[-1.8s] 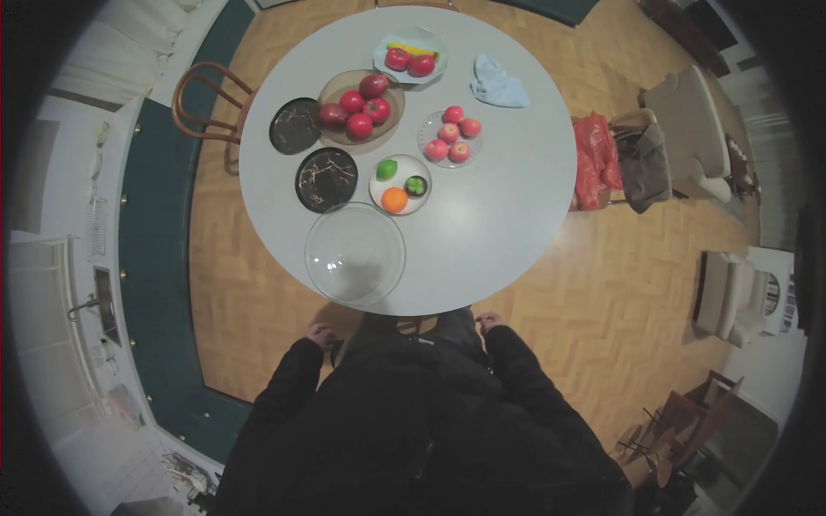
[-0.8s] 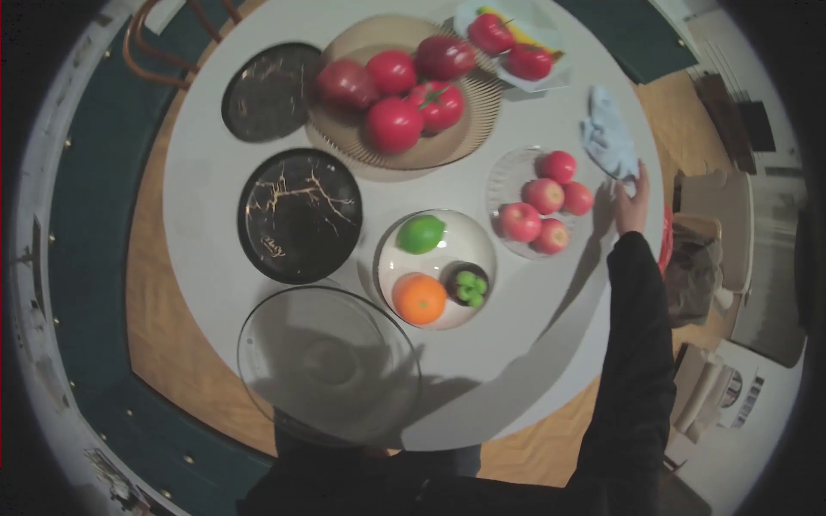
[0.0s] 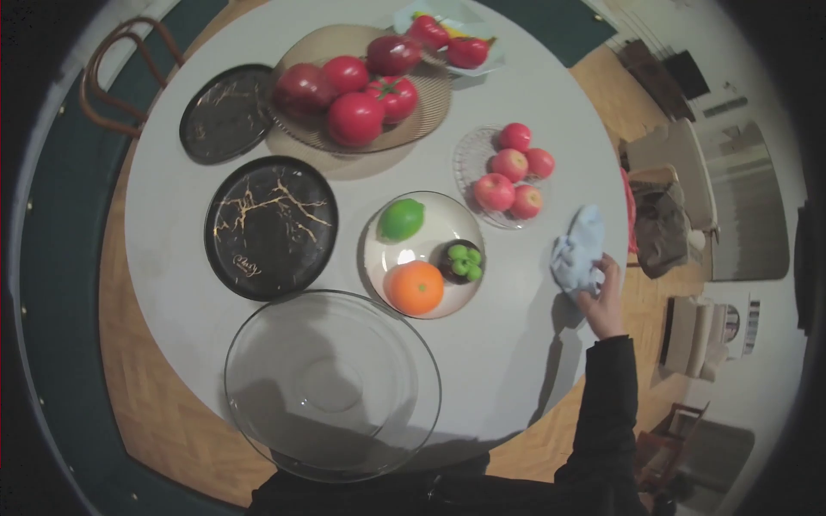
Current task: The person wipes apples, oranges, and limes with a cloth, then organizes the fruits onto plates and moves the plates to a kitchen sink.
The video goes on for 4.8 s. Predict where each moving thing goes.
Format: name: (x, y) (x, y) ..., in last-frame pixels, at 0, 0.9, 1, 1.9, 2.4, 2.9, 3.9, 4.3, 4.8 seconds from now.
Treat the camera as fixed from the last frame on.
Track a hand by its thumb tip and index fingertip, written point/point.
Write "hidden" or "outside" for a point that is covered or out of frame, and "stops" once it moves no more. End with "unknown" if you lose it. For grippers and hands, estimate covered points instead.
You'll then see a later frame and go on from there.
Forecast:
light blue cloth: (580, 253) (532, 372) (529, 373) (539, 411) (522, 414) (489, 421) (484, 384) (500, 396) (452, 496)
large clear glass dish: (333, 384) (333, 384) (333, 384) (356, 397) (420, 399) (375, 390) (341, 368) stops
orange: (414, 288) (414, 288) (414, 288) (414, 288) (414, 288) (414, 288) (419, 293) (436, 245) (439, 384)
left hand: (440, 389)/(435, 389) (343, 492)/(349, 483) (319, 509)/(319, 494) (297, 468)/(294, 449) (361, 472)/(361, 448) (317, 465)/(318, 436) (429, 320)/(421, 269) (460, 314)/(445, 252) (456, 499)/(454, 498)
right hand: (589, 290)/(598, 269) (514, 405)/(529, 388) (512, 408)/(529, 383) (568, 423)/(563, 402) (541, 427)/(545, 403) (507, 438)/(508, 412) (477, 420)/(487, 402) (505, 428)/(512, 404) outside/(469, 515)

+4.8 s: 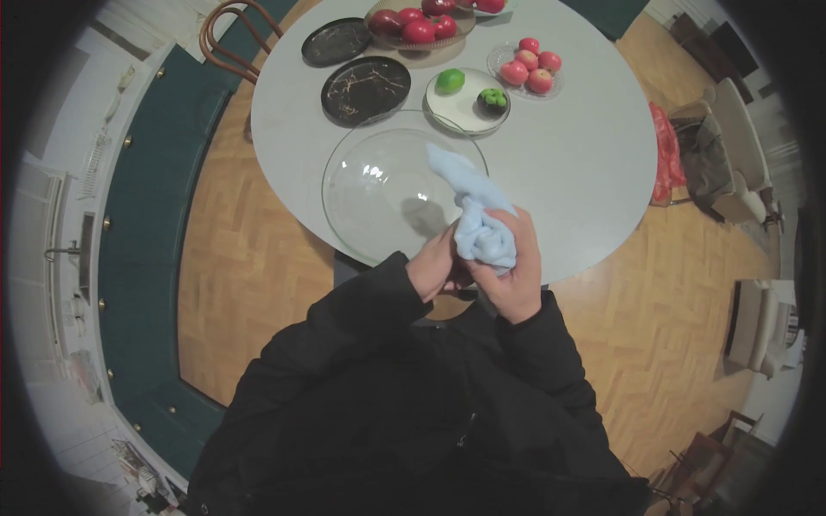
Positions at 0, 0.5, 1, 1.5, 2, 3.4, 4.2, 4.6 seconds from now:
light blue cloth: (478, 222) (489, 239) (484, 218) (466, 249) (532, 231) (526, 231) (458, 242) (481, 251)
orange: (466, 134) (462, 222) (454, 238) (423, 211) (401, 193) (400, 175) stops
dark mangosteen with green cap: (492, 102) (492, 102) (492, 102) (492, 102) (492, 102) (452, 200) (453, 222) (454, 231)
left hand: (478, 213)/(482, 239) (476, 252)/(479, 192) (436, 200)/(494, 254) (480, 278)/(481, 271) (417, 211)/(419, 173) (434, 168)/(468, 195) (468, 263)/(462, 238) (472, 249)/(467, 224)
right hand: (468, 256)/(486, 209) (507, 242)/(473, 213) (516, 232)/(484, 251) (478, 275)/(472, 237) (570, 225)/(560, 207) (563, 229)/(551, 207) (476, 275)/(472, 230) (482, 257)/(472, 236)

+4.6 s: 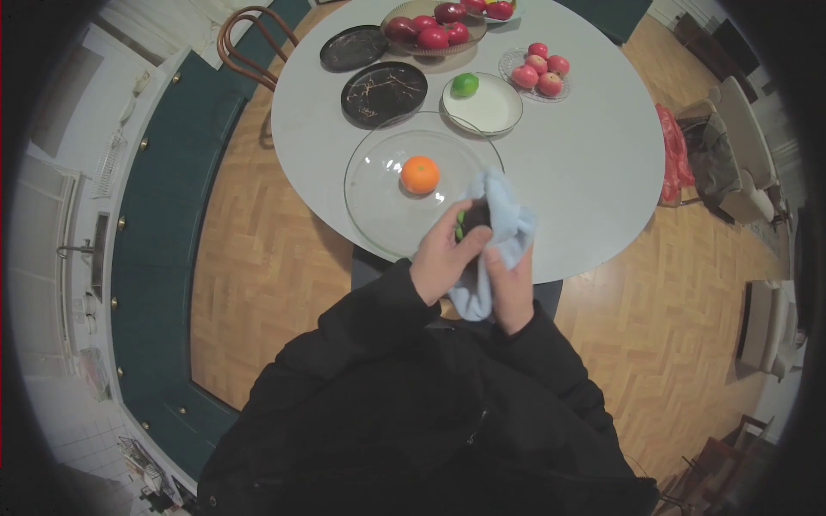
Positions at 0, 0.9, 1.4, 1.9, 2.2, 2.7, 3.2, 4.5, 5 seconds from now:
light blue cloth: (501, 239) (549, 218) (553, 222) (500, 230) (490, 244) (509, 229) (493, 246) (549, 233) (553, 235)
large clear glass dish: (423, 187) (423, 187) (423, 187) (423, 187) (423, 187) (423, 187) (423, 187) (431, 193) (492, 207)
dark mangosteen with green cap: (474, 223) (447, 193) stops
green lime: (465, 85) (465, 85) (496, 116) (488, 275) (463, 217) (496, 262) (443, 233) (573, 173) (573, 173)
left hand: (492, 236)/(486, 216) (469, 91)/(476, 71) (532, 121)/(510, 98) (498, 252)/(495, 289) (482, 222)/(486, 208) (506, 270)/(513, 240) (467, 247)/(465, 228) (359, 198)/(354, 170) (412, 204)/(407, 180)
right hand: (503, 241)/(491, 227) (558, 228)/(555, 216) (561, 229)/(559, 209) (502, 252)/(501, 223) (501, 253)/(477, 248) (517, 238)/(505, 214) (507, 252)/(504, 234) (578, 228)/(569, 219) (566, 223)/(570, 213)

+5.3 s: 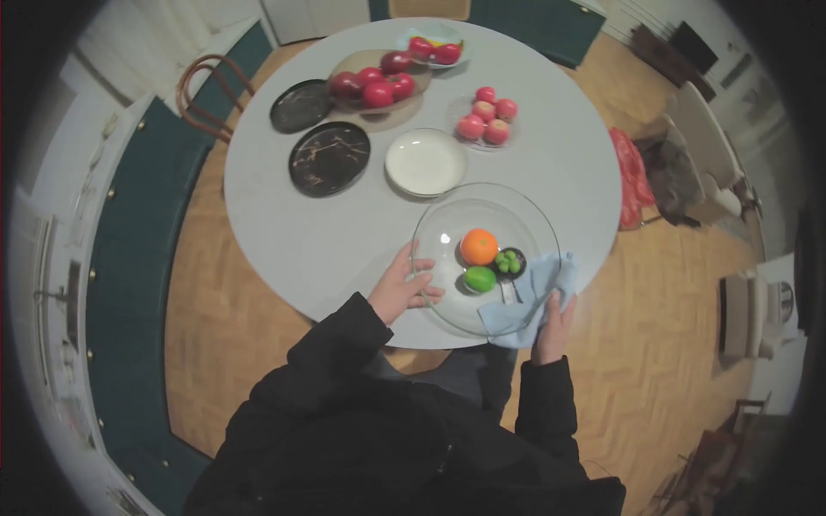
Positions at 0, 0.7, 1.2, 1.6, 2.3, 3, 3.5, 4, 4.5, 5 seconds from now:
light blue cloth: (532, 303) (554, 269) (542, 275) (541, 274) (545, 271) (551, 270) (549, 264) (570, 255) (576, 252) (581, 241)
large clear glass dish: (487, 259) (530, 209) (527, 208) (527, 208) (526, 209) (527, 209) (526, 208) (543, 203) (552, 200) (570, 188)
black plate with gold veins: (329, 159) (329, 159) (329, 159) (325, 151) (297, 166) stops
white plate with dark rim: (426, 161) (426, 161) (426, 161) (426, 161) (426, 161) (387, 159) (387, 157) (419, 165) (408, 158) (388, 144)
left hand: (434, 273)/(421, 246) (405, 188)/(402, 191) (328, 181)/(335, 186) (301, 178)/(310, 189) (317, 157)/(318, 156) (356, 176)/(353, 169) (359, 179)/(353, 169) (395, 183)/(388, 175) (379, 177)/(370, 164) (439, 190)/(442, 177)
right hand: (562, 297)/(566, 286) (583, 266)/(587, 260) (568, 266)/(578, 266) (567, 264)/(581, 267) (572, 262)/(582, 263) (578, 261)/(581, 261) (565, 256)/(583, 249) (588, 249)/(610, 245) (596, 244)/(613, 241) (605, 233)/(622, 241)

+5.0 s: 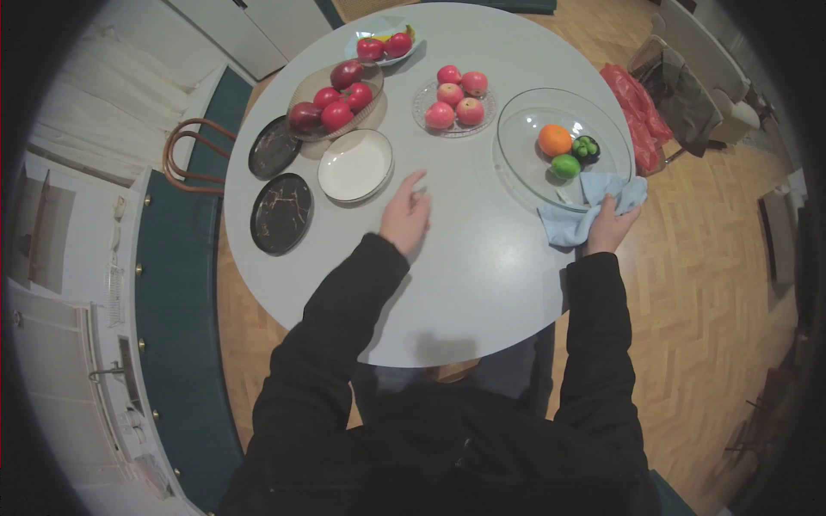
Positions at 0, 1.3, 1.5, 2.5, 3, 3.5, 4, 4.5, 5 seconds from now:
light blue cloth: (591, 209) (565, 224) (532, 239) (436, 351) (419, 362) (412, 352) (436, 392) (453, 357) (485, 325)
large clear glass dish: (565, 150) (553, 155) (510, 168) (480, 183) stops
small patterned glass plate: (453, 106) (386, 268) (363, 277) stops
pink-red apple: (439, 116) (439, 116) (439, 116) (311, 278) (430, 368) (429, 358) (427, 345) (432, 347) (420, 241)
left hand: (413, 201)/(415, 184) (377, 314)/(371, 314) (351, 323)/(350, 315) (318, 302)/(297, 278) (411, 365)/(436, 375) (405, 357)/(423, 332) (434, 373)/(417, 343) (441, 370)/(434, 331) (436, 282)/(404, 234)
right hand: (615, 194)/(638, 197) (584, 213)/(610, 212) (549, 227)/(574, 216) (467, 357)/(456, 314) (422, 384)/(416, 347) (411, 397)/(399, 366) (440, 346)/(424, 345) (437, 357)/(452, 328) (497, 307)/(498, 295)

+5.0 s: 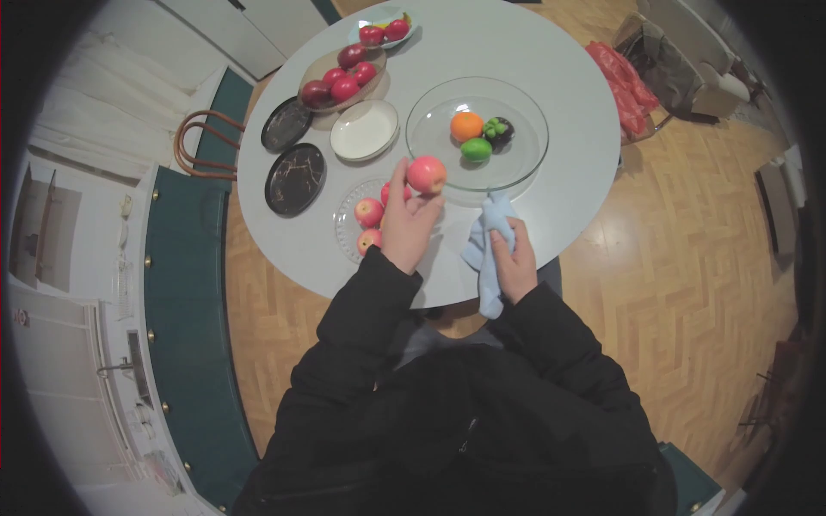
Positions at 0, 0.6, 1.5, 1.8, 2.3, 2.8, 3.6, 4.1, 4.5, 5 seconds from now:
light blue cloth: (490, 249) (488, 244) (438, 268) (446, 267) (452, 272) (466, 279) (475, 253) stops
pink-red apple: (426, 174) (428, 145) stops
pink-red apple: (369, 241) (379, 245) (404, 265) (416, 275) (426, 273) (425, 277) (414, 246) (442, 158) stops
left hand: (442, 201)/(412, 166) (387, 249)/(382, 232) (428, 265)/(452, 282) (397, 257)/(442, 283) (435, 286)/(441, 254) (449, 289)/(439, 258) (432, 249)/(425, 229) (370, 218)/(374, 200) (377, 225)/(365, 197) (369, 227)/(348, 213)
right hand: (500, 229)/(500, 222) (492, 231)/(493, 222) (439, 277)/(433, 256) (449, 269)/(442, 246) (444, 274)/(446, 240) (462, 253)/(458, 252) (482, 236)/(483, 225) (482, 239)/(482, 225) (481, 238)/(478, 224) (493, 236)/(475, 219)

